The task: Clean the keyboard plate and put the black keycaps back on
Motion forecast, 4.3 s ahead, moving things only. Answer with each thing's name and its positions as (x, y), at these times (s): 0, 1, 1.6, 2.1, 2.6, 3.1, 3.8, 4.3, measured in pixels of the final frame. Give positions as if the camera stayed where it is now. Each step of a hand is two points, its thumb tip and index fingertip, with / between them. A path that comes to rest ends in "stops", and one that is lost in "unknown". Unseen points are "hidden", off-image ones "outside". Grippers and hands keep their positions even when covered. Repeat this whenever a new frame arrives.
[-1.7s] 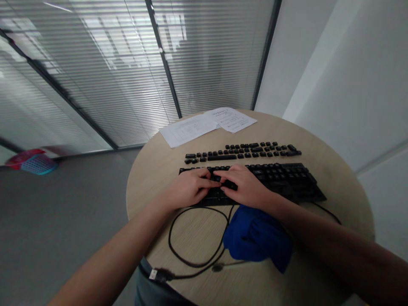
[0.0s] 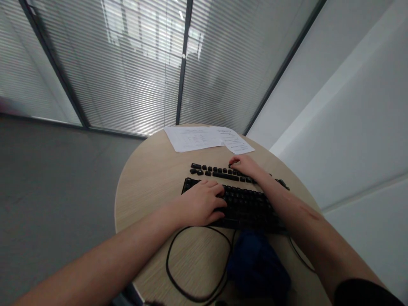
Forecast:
black keycap: (230, 166) (233, 202) (231, 201) hidden hidden hidden hidden hidden
black keycap: (236, 167) (236, 167) (236, 167) (236, 167) (236, 167) (237, 164) (240, 206) (238, 207)
left hand: (224, 216)/(224, 209) (219, 200)/(222, 199) (224, 207)/(237, 210) (221, 206)/(233, 208) (221, 208)/(231, 211) (215, 186)/(223, 185) (222, 190)/(222, 184) (224, 189)/(220, 189)
right hand: (232, 166)/(230, 164) (235, 209)/(234, 205) (235, 207)/(227, 197) (245, 193)/(239, 187) (241, 167)/(239, 166) (239, 167)/(237, 165) (243, 208)/(240, 207) (241, 209)/(238, 210)

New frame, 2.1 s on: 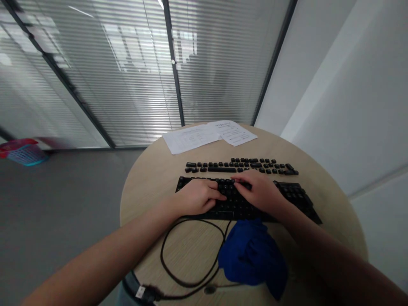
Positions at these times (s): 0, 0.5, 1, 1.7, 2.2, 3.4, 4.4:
black keycap: (233, 160) (233, 160) (232, 156) (234, 198) stops
left hand: (213, 201)/(226, 202) (214, 203)/(225, 204) (205, 182)/(214, 180) (214, 185)/(216, 179) (216, 184)/(214, 184) (222, 180)/(221, 181) (220, 180)/(220, 180)
right hand: (237, 185)/(231, 180) (238, 159)/(236, 158) (234, 160)/(232, 157) (237, 200)/(233, 200) (234, 201)/(232, 203) stops

